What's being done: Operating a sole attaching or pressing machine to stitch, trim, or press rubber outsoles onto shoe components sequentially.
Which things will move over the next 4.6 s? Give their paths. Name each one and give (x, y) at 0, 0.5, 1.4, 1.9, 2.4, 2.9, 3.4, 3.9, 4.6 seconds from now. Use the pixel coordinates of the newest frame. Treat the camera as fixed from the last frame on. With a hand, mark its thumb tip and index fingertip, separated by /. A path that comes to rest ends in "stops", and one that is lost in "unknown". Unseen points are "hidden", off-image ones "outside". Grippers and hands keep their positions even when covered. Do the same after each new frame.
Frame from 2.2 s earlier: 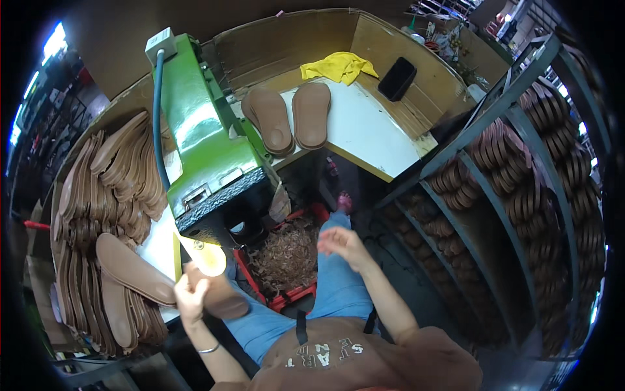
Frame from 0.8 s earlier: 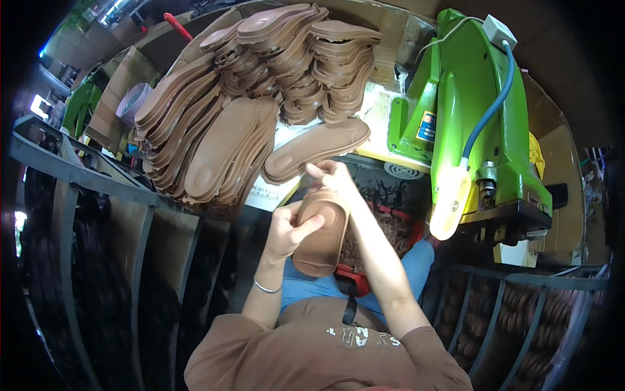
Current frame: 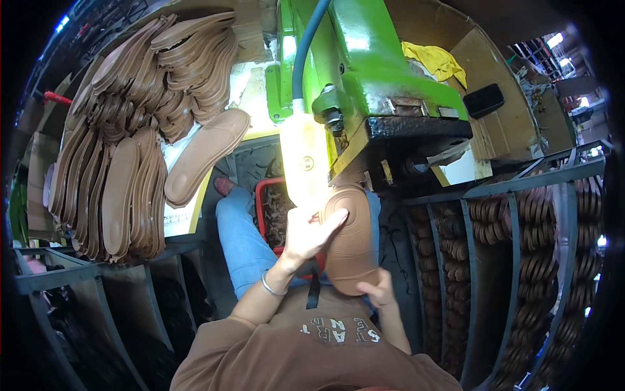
brown rubber shoe sole: (350, 239) (380, 203) (327, 209) (298, 235) (321, 234) (347, 233) (367, 233) (363, 238) (378, 224)
left hand: (345, 214)/(340, 199) (336, 212)/(332, 199) (275, 210)/(275, 195) (259, 264)/(258, 253) (334, 211)/(327, 198) (339, 205)/(335, 193) (335, 217)/(327, 197) (335, 210)/(329, 197) (334, 212)/(329, 194)
right hand: (359, 285)/(359, 267) (436, 177)/(432, 163) (393, 187)/(400, 173) (337, 199)/(339, 181) (361, 196)/(363, 192) (335, 259)/(340, 240) (397, 273)/(398, 261) (383, 283)/(382, 270) (424, 255)/(423, 242)

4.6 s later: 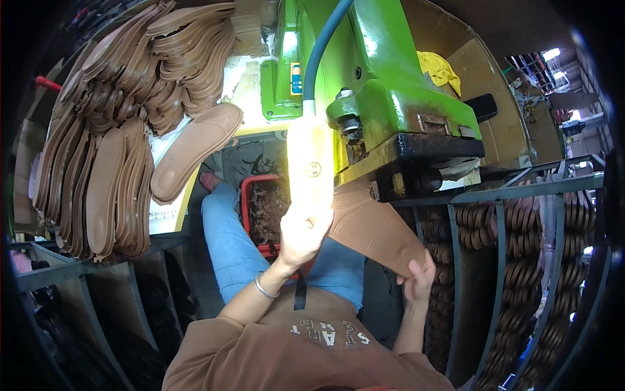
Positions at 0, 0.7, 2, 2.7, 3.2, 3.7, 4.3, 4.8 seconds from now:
brown rubber shoe sole: (371, 230) (295, 228) (309, 238) (429, 123) (375, 77) hidden hidden hidden
brown rubber shoe sole: (195, 151) (195, 151) (195, 151) (172, 168) (294, 237) (337, 231) (366, 228) (335, 216)
left hand: (327, 215)/(323, 197) (239, 229)/(234, 223) (300, 230)/(293, 221) (184, 186)/(155, 161) (257, 261)/(254, 214) (352, 209)/(346, 205) (338, 213)/(336, 197) (290, 217)/(288, 198)
right hand: (414, 261)/(412, 248) (365, 199)/(368, 179) (324, 202)/(336, 200) (441, 169)/(437, 160) (329, 230)/(325, 208) (312, 279)/(314, 257) (405, 248)/(411, 237) (398, 201)/(404, 190)

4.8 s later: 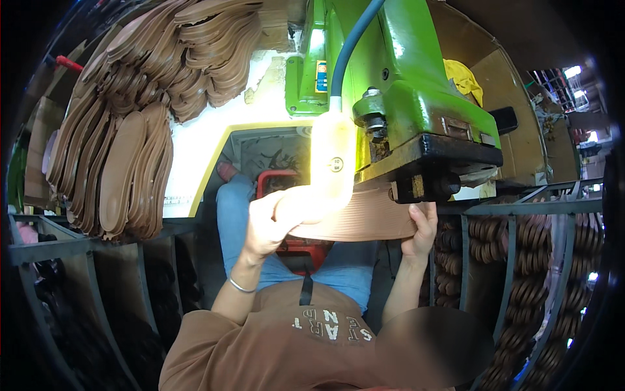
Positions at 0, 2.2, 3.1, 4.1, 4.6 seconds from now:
brown rubber shoe sole: (350, 215) (352, 251) (300, 221) (432, 85) (426, 94)
brown rubber shoe sole: (217, 9) (217, 9) (217, 9) (210, 6) (219, 145)
left hand: (305, 212)/(305, 193) (342, 214)/(340, 202) (239, 214)/(235, 204) (211, 12)/(184, 7) (183, 204)/(159, 169)
right hand: (413, 205)/(420, 195) (365, 300)/(366, 282) (362, 203)/(373, 175) (452, 123)/(468, 124) (347, 197)/(359, 172)

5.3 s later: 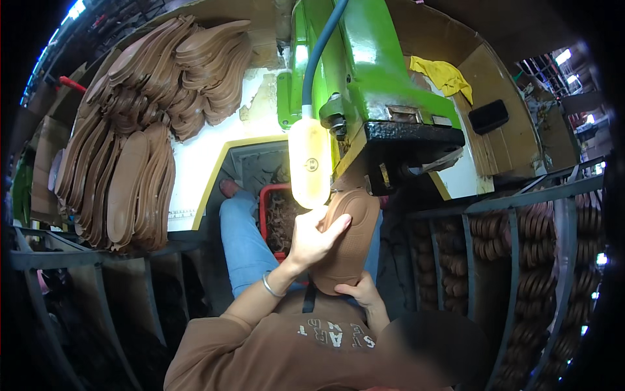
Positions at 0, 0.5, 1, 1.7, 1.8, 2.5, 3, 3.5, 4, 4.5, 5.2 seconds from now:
brown rubber shoe sole: (345, 241) (387, 228) (335, 218) (313, 238) (323, 242) (372, 229) (304, 231) (329, 245) (407, 98) (381, 84) hidden
brown rubber shoe sole: (127, 186) (127, 186) (127, 186) (127, 186) (127, 186) (127, 186) (127, 186) (127, 186) (127, 176) (126, 184) (345, 241)
left hand: (348, 221)/(344, 216) (353, 222)/(349, 204) (289, 216)/(285, 198) (314, 234)/(313, 218) (338, 215)/(333, 207) (327, 218)/(325, 209) (251, 228)/(250, 219) (320, 285)/(316, 271) (137, 215)/(115, 212) (119, 213)/(96, 210) (362, 221)/(355, 212)
right hand: (337, 288)/(337, 271) (438, 226)/(441, 218) (412, 189)/(410, 172) (336, 204)/(342, 185) (342, 211)/(349, 193) (428, 228)/(431, 221) (364, 201)/(368, 183) (329, 208)/(343, 190) (431, 135)/(439, 129) (383, 101)/(392, 109) (324, 281)/(327, 259)

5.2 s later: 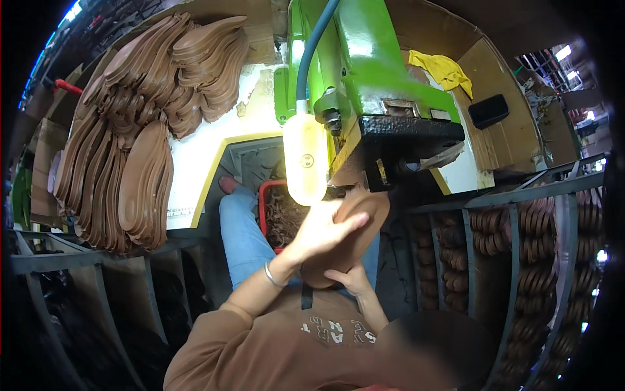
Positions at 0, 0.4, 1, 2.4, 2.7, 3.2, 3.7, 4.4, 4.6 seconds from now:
brown rubber shoe sole: (347, 238) (358, 240) (351, 211) (335, 232) (348, 247) (378, 222) (369, 228) (371, 242) (380, 235)
left hand: (363, 218)/(356, 209) (350, 221)/(348, 211) (312, 211)/(313, 196) (342, 214)/(338, 199) (343, 216)/(341, 208) (334, 216)/(333, 198) (359, 205)/(354, 199) (358, 204)/(353, 198) (343, 208)/(337, 199)
right hand: (325, 277)/(328, 256) (379, 281)/(382, 263) (415, 186)/(417, 167) (343, 212)/(360, 193) (342, 297)/(341, 282) (434, 225)/(435, 216) (371, 259)/(367, 246) (377, 277)/(376, 263) (411, 261)/(412, 249)

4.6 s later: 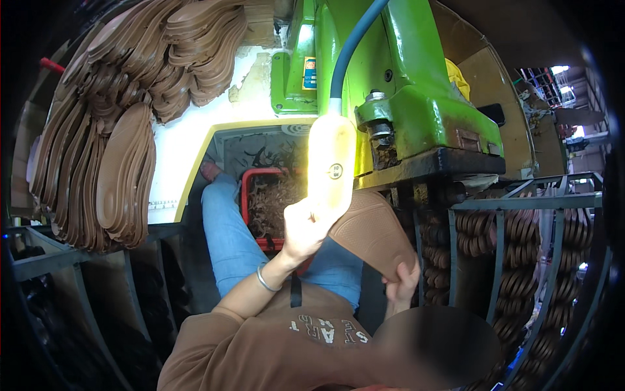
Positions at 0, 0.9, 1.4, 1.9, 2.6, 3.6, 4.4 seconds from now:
brown rubber shoe sole: (371, 235) (370, 230) (371, 233) (329, 223) (306, 236) (401, 67) (401, 67)
brown rubber shoe sole: (123, 164) (123, 164) (123, 164) (123, 164) (123, 164) (114, 166) (304, 260)
left hand: (339, 209)/(332, 198) (341, 204)/(340, 199) (344, 205)/(339, 200) (283, 210)/(280, 201) (289, 269)/(290, 254) (115, 209)/(94, 204) (311, 256)/(297, 223)
right hand: (401, 262)/(402, 249) (398, 254)/(397, 240) (402, 256)/(400, 242) (398, 205)/(399, 186) (331, 200)/(334, 192) (378, 131)/(375, 120) (328, 271)/(326, 258)

